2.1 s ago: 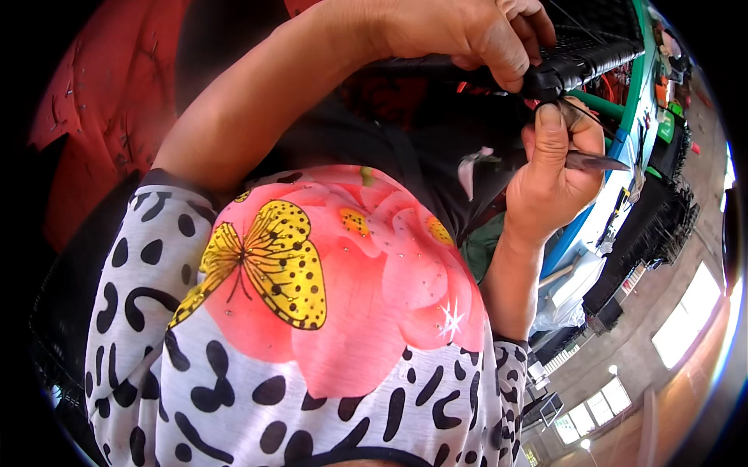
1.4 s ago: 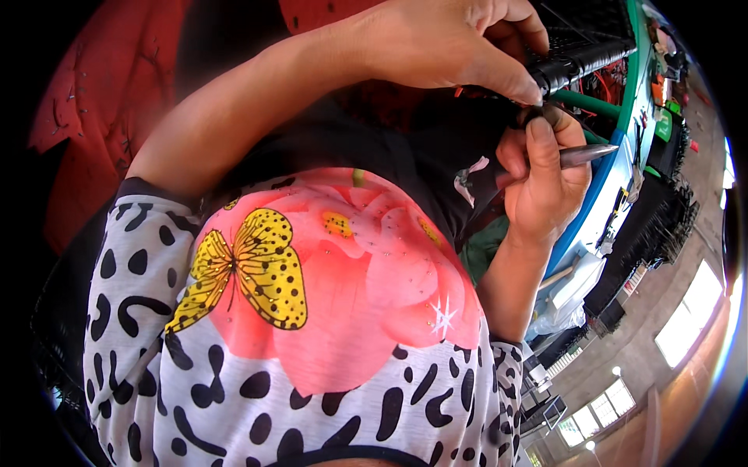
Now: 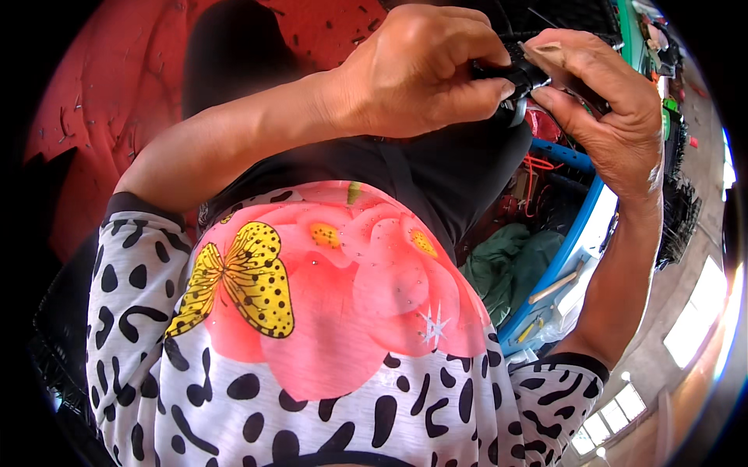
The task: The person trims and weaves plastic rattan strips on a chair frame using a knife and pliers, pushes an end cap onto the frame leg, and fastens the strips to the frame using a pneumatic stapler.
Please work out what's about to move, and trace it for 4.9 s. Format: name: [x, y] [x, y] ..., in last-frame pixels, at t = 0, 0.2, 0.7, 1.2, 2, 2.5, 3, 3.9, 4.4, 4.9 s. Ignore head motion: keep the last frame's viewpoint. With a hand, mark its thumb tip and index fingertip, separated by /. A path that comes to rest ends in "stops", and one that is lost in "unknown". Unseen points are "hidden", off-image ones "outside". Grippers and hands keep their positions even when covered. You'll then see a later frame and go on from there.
black woven rattan chair: [540, 23] [541, 20] [559, 3] [576, 20] [563, 7] [558, 2] [567, 10] [565, 20] [541, 46] [543, 34]
metal weaving tool with pink ribbon: [573, 84] [571, 92] [627, 56] [585, 139] [578, 115] [603, 89] [600, 85] [651, 156] [539, 179] [550, 140]
black plastic rattan strip: hidden hidden hidden [563, 92] [564, 78] hidden hidden hidden [532, 117] [545, 110]
left hand: [495, 85]/[495, 64] [495, 101]/[508, 71] [526, 81]/[537, 60] [517, 51]/[511, 38] [508, 34]/[500, 29] [505, 43]/[493, 38] [520, 60]/[504, 54] [526, 60]/[515, 55] [495, 93]/[504, 69] [501, 83]/[512, 61]
right hand: [546, 87]/[539, 50] [555, 90]/[545, 60] [579, 85]/[574, 55] [537, 104]/[543, 88] [523, 95]/[539, 64] [624, 102]/[632, 78] [628, 102]/[640, 81] [611, 128]/[594, 103] [489, 136]/[507, 113] [515, 113]/[502, 93]

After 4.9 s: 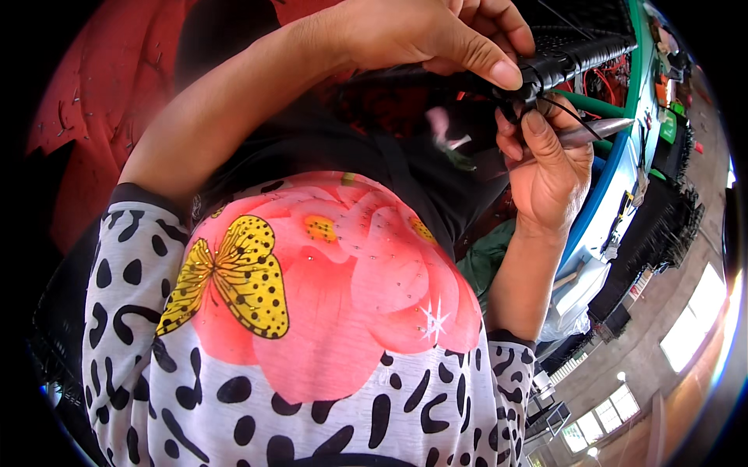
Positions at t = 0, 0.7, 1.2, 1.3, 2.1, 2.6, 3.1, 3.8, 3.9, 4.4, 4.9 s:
black woven rattan chair: [567, 37] [576, 49] [579, 47] [571, 43] [583, 55] [584, 48] [582, 30] [590, 30] [577, 24] [576, 22] [581, 30]
metal weaving tool with pink ribbon: [567, 139] [573, 160] [493, 191] [510, 163] [571, 153] [565, 143] [554, 125] [569, 93] [564, 84] [575, 139] [566, 152]
left hand: [525, 81]/[534, 60] [526, 83]/[526, 64] [536, 75]/[530, 57] [522, 72]/[515, 55] [537, 94]/[523, 81] [534, 82]/[526, 70] [524, 65]/[524, 53] [536, 30]/[527, 15] [518, 26]/[509, 14] [516, 36]/[508, 24] [531, 52]/[521, 41]
right hand: [535, 111]/[522, 90] [538, 118]/[545, 101] [496, 205]/[466, 176] [508, 170]/[518, 148] [570, 181]/[585, 155] [555, 148]/[574, 131] [543, 130]/[558, 117] [554, 93]/[568, 88] [571, 105]/[594, 104] [544, 85]/[527, 74] [550, 112]/[527, 65]

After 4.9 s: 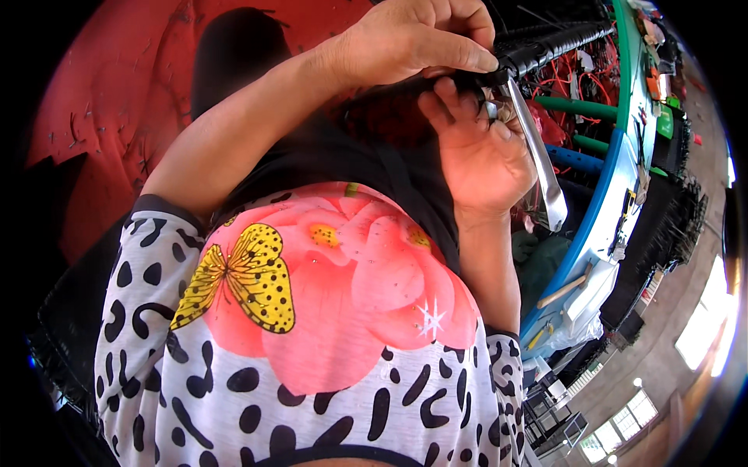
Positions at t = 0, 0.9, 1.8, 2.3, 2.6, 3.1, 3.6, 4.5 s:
black woven rattan chair: [532, 30] [498, 62] [192, 79] [184, 14] [189, 10] [210, 54] outside outside
metal weaving tool with pink ribbon: [535, 149] [535, 149] [535, 149] [339, 134] [308, 148] [325, 209] [402, 421] [394, 359]
left hand: [488, 61]/[479, 52] [470, 51]/[468, 40] [279, 142]/[284, 132] [273, 127]/[273, 116] [248, 141]/[251, 124] [249, 142]/[244, 128] [258, 175]/[258, 157] [258, 152]/[267, 98]
right hand: [515, 114]/[489, 74] [526, 152]/[528, 141] [421, 121]/[418, 109] [322, 135]/[321, 133] [301, 160]/[304, 159] [359, 121]/[358, 125] [458, 368]/[473, 376] [435, 253]/[461, 185]

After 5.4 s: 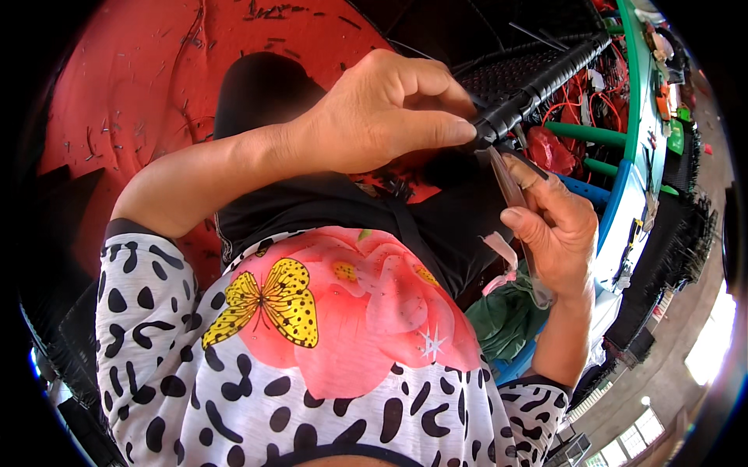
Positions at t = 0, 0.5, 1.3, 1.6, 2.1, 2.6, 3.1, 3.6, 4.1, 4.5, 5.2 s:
black woven rattan chair: [508, 70] [508, 65] [517, 49] [519, 48] [519, 39] [520, 43] [524, 52] [532, 55] [531, 62] [524, 63] [523, 60]
metal weaving tool with pink ribbon: [514, 198] [496, 170] [474, 156] [456, 152] [455, 150] [494, 186] [516, 201] [496, 220] [485, 219] [495, 225] [494, 225]
left hand: [457, 126]/[465, 117] [455, 118]/[459, 110] [465, 115]/[478, 99] [470, 107]/[481, 72] [464, 102]/[480, 72] [470, 98]/[475, 85] [479, 99]/[476, 91] [487, 97]/[484, 89] [491, 93]/[486, 87] [487, 93]/[483, 86] [482, 96]/[479, 90]
right hand: [502, 214]/[506, 166] [480, 180]/[498, 159] [486, 160]/[502, 148] [490, 154]/[506, 143] [485, 142]/[502, 137] [501, 141]/[524, 127] [499, 147]/[509, 141] [506, 139]/[513, 135] [518, 124]/[527, 130] [513, 112]/[528, 90] [500, 121]/[507, 144]

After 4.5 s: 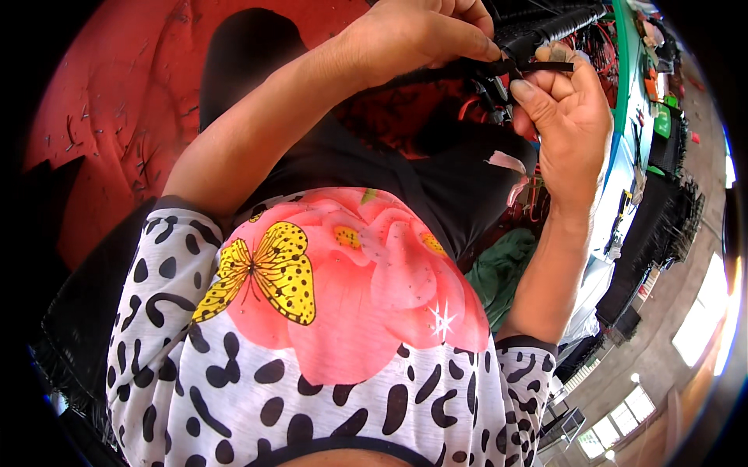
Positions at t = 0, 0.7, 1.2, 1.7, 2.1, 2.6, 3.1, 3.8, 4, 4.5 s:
metal weaving tool with pink ribbon: [528, 169] [529, 165] [534, 172] [530, 164] [526, 157] [522, 142] [537, 121] [537, 115] [534, 121] [526, 117]
black plastic rattan strip: [540, 67] [537, 66] [529, 58] [525, 55] [526, 57] [506, 62] [494, 71] [520, 69] [514, 71] [508, 69]
left hand: [494, 49]/[490, 43] [489, 52]/[484, 48] [485, 46]/[483, 39] [494, 33]/[479, 38] [476, 42]/[473, 37] [504, 50]/[464, 40] [498, 45]/[462, 39] [482, 48]/[480, 33] [477, 46]/[477, 32] [479, 41]/[476, 35]
right hand: [521, 70]/[533, 51] [507, 78]/[512, 104] [501, 62]/[510, 102] [493, 72]/[510, 85] [494, 66]/[516, 103] [489, 69]/[510, 93] [493, 80]/[491, 64] [493, 72]/[488, 81] [494, 77]/[490, 77] [490, 71]/[489, 75]

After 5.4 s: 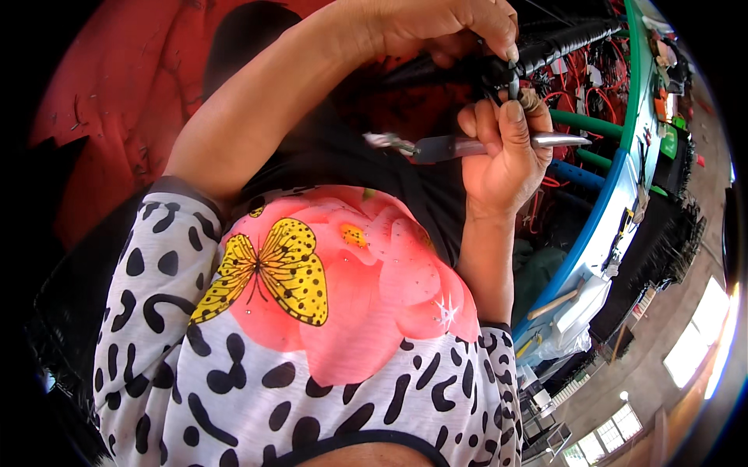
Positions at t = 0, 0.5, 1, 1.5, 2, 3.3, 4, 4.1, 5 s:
black woven rattan chair: [549, 30] [549, 31] [557, 38] [553, 36] [523, 50] [439, 6] outside outside [603, 51]
metal weaving tool with pink ribbon: [491, 145] [494, 141] [516, 134] [565, 125] [487, 164] [577, 288] hidden hidden hidden
black plastic rattan strip: [514, 89] [511, 84] [517, 77] [531, 72] hidden hidden hidden hidden hidden
yellow and black utility knife: hidden hidden hidden hidden hidden [634, 226] [633, 213] [633, 212] [552, 286]
left hand: [506, 49]/[502, 46] [509, 54]/[503, 47] [508, 72]/[495, 57] [501, 56]/[480, 41] [495, 35]/[484, 31] [327, 23]/[341, 6] [216, 74]/[232, 60] [225, 70]/[243, 57] [484, 262]/[511, 177]
right hand: [513, 98]/[515, 96] [508, 91]/[511, 88] [511, 88]/[515, 79] [549, 81]/[544, 65] [521, 99]/[510, 88] [580, 254]/[589, 255] [628, 204]/[627, 214] [625, 205]/[623, 215] [495, 230]/[508, 238]

